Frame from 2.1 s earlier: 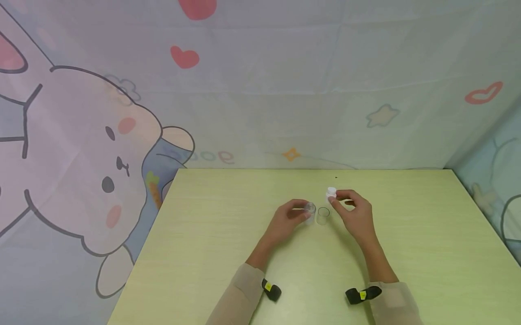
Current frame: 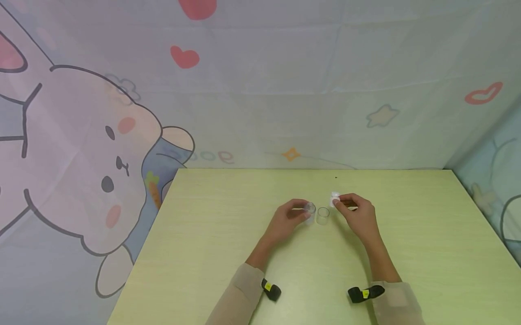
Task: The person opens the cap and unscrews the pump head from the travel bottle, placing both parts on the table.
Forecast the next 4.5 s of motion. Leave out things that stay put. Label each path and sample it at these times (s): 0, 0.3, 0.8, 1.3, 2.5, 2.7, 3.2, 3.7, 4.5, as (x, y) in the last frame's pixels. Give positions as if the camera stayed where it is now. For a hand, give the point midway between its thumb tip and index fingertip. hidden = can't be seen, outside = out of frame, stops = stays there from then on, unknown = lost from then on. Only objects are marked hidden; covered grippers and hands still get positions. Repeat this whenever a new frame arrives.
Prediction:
white pump head: (335, 199) (336, 200) (336, 203) (335, 206) (334, 214) stops
right hand: (329, 197) (331, 199) (331, 201) (331, 204) (331, 212) stops

